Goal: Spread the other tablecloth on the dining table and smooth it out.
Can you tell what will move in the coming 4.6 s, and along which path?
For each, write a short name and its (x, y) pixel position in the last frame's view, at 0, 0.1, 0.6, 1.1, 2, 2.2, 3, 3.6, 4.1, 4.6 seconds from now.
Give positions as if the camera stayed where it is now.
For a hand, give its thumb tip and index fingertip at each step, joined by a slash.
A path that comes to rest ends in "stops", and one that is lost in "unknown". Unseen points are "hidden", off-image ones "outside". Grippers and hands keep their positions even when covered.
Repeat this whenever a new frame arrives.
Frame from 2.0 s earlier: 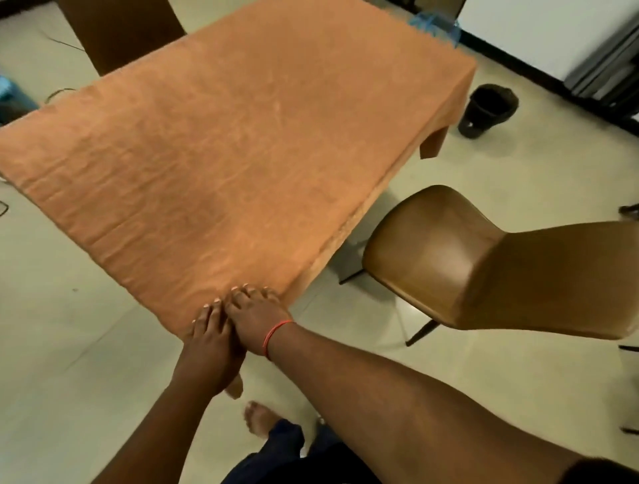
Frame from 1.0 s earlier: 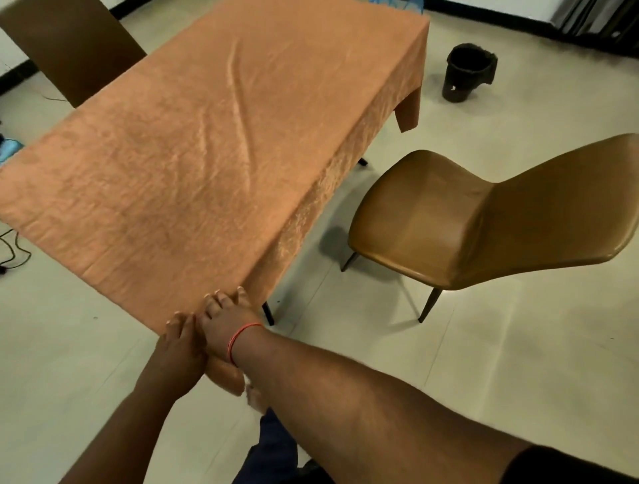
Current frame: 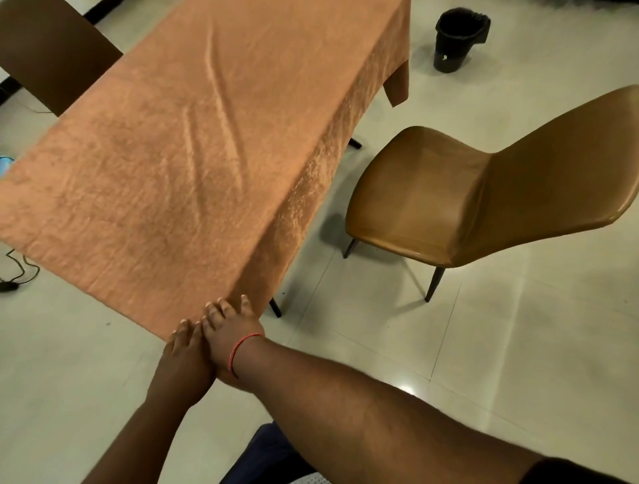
orange tablecloth: (215, 130) (216, 132) (164, 113) (61, 133) (41, 68) (49, 78) (57, 86) (93, 92) (83, 102) (93, 103)
left hand: (215, 362)/(199, 325) (216, 354)/(198, 319) (162, 350)/(151, 324) outside outside outside outside/(8, 193) (12, 237)/(33, 212) (9, 244)/(30, 220) (12, 248)/(23, 216)
right hand: (215, 347)/(206, 311) (215, 349)/(205, 311) (173, 330)/(165, 306) (56, 314)/(61, 294) (6, 193)/(22, 180) (2, 195)/(23, 179) outside/(27, 187) (77, 249)/(105, 229) (67, 296)/(96, 240) (94, 276)/(125, 261)

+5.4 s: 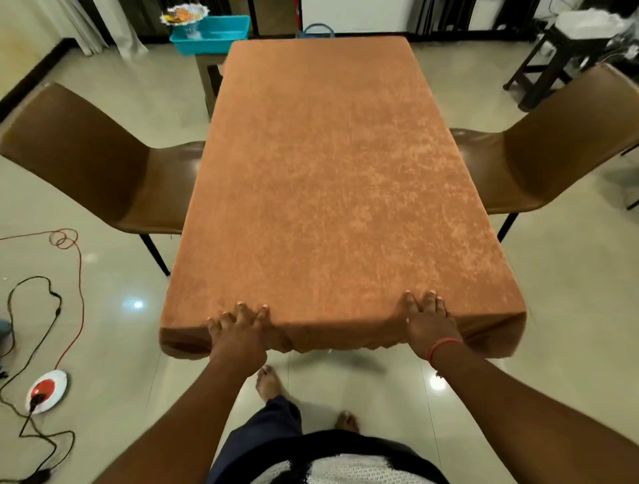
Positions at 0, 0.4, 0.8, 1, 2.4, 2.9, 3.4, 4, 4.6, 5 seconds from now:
orange tablecloth: (332, 150) (328, 154) (319, 154) (309, 156) (430, 171) stops
left hand: (260, 343)/(264, 300) (253, 356)/(263, 311) (236, 353)/(242, 313) (213, 346)/(210, 313) outside outside outside/(1, 57) (67, 11)/(81, 8) (145, 0)/(164, 7) outside/(211, 12)
right hand: (405, 323)/(411, 289) (413, 333)/(412, 298) (390, 333)/(394, 302) (328, 319)/(334, 292) (27, 196)/(42, 186) (11, 92)/(31, 90) (47, 55)/(64, 56) (89, 21)/(110, 22) (167, 23)/(184, 29) (203, 27)/(217, 34)

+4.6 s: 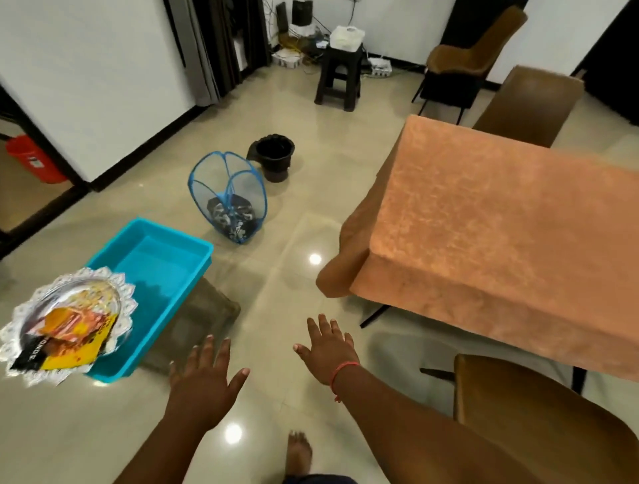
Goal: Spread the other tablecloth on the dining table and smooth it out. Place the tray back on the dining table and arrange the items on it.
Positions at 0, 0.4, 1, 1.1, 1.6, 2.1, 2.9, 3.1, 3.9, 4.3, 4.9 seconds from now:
orange tablecloth: (539, 230) (539, 230) (544, 216) (545, 217) (548, 215) (523, 216) hidden hidden hidden (562, 243) (562, 243)
ornate silver tray: (68, 324) (68, 324) (68, 324) (68, 324) (68, 324) (68, 324) (68, 324) (68, 324) (64, 303) (66, 251) (241, 163)
small orange snack packet: (68, 324) (68, 324) (68, 324) (68, 324) (68, 324) (68, 324) (68, 324) (68, 324) (55, 306) (56, 248) (236, 155)
yellow and black almond pouch: (65, 350) (65, 350) (65, 350) (65, 350) (65, 350) (65, 350) (65, 350) (65, 350) (60, 324) (45, 273) (215, 171)
handful of nut shells: (97, 298) (97, 298) (97, 298) (97, 298) (97, 298) (97, 298) (97, 298) (97, 298) (83, 281) (96, 229) (274, 159)
left hand: (246, 366)/(227, 335) (313, 270)/(309, 252) (404, 266)/(411, 249) (412, 267)/(413, 256) (394, 284)/(395, 267) (338, 253)/(340, 231) (59, 289)/(45, 287) (42, 325)/(14, 329) (15, 346)/(23, 347) outside/(5, 278) (189, 169)/(196, 167)
right hand: (299, 342)/(312, 316) (349, 279)/(368, 265) (440, 281)/(452, 266) (453, 279)/(459, 261) (455, 283)/(458, 268) (378, 248)/(380, 235) (126, 266)/(127, 248) (122, 279)/(130, 264) (126, 276)/(116, 271) (131, 234)/(127, 230) (299, 169)/(292, 162)

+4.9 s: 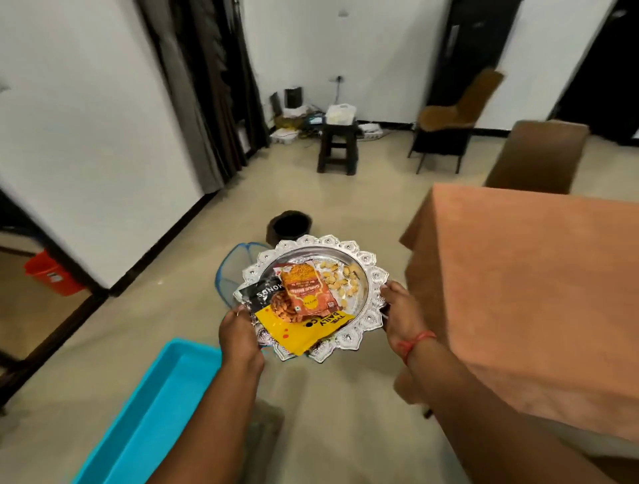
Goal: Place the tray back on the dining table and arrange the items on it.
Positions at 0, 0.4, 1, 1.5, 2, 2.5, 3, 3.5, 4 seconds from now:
ornate silver tray: (312, 295) (509, 245) outside outside outside outside stops
small orange snack packet: (306, 288) (523, 233) outside outside outside outside outside outside outside
yellow and black almond pouch: (292, 317) (502, 255) (624, 254) outside outside outside outside outside outside
handful of nut shells: (341, 279) (553, 238) outside outside outside outside stops
left hand: (253, 310)/(260, 306) (452, 235)/(455, 229) (576, 235)/(588, 227) outside outside outside outside outside outside
right hand: (377, 291)/(368, 285) (601, 264)/(594, 250) outside outside outside outside outside outside outside

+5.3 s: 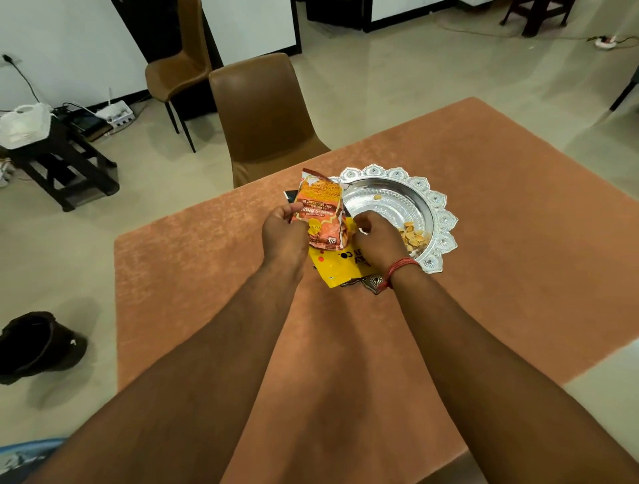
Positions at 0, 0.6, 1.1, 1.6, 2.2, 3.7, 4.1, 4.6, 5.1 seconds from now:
small orange snack packet: (321, 210) (243, 243) (191, 353) (198, 374) (201, 367) stops
yellow and black almond pouch: (332, 247) (269, 267) (234, 341) (243, 359) (255, 340) stops
handful of nut shells: (412, 239) (412, 239) (412, 239) (412, 239) (412, 239) hidden (315, 264) (311, 272) (312, 277)
left hand: (301, 227)/(304, 207) (229, 265)/(223, 246) (180, 378)/(171, 359) (188, 388)/(190, 379) (272, 270)/(268, 261) (318, 238)/(330, 241) (318, 250)/(330, 250) (310, 255)/(326, 257) (305, 258)/(327, 263)
right hand: (353, 230)/(354, 221) (294, 245)/(290, 229) (278, 325)/(269, 315) (282, 337)/(278, 331) (381, 222)/(387, 209) (333, 251)/(320, 250) (353, 221)/(349, 221) (388, 208)/(375, 199) (381, 261)/(372, 260)

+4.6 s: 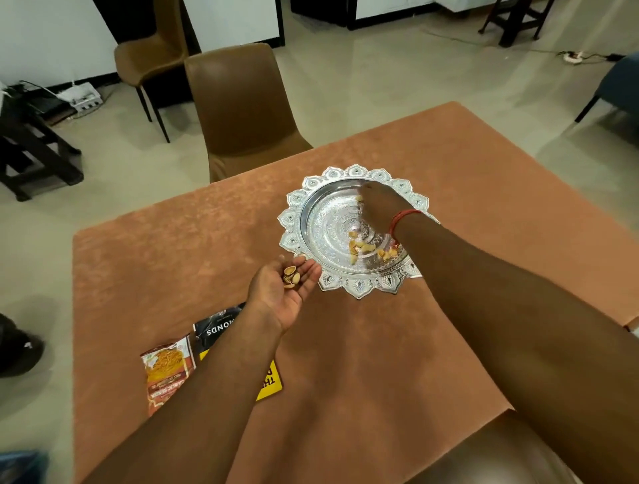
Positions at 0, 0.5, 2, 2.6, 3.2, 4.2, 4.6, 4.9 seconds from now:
handful of nut shells: (291, 275) (292, 281) (298, 291) (303, 293) (299, 295) (300, 299) (299, 301) (291, 306)
left hand: (290, 258)/(307, 261) (285, 261)/(308, 267) (300, 273)/(316, 277) (313, 284)/(320, 281) (298, 269)/(314, 260) (302, 280)/(312, 284) (294, 280)/(313, 287) (288, 286)/(303, 289)
right hand: (372, 210)/(358, 200) (363, 265)/(354, 264) (350, 264)/(349, 263) (337, 271)/(331, 266) (291, 282)/(285, 278) (324, 264)/(325, 264) (332, 263)/(324, 262) (300, 269)/(290, 267)

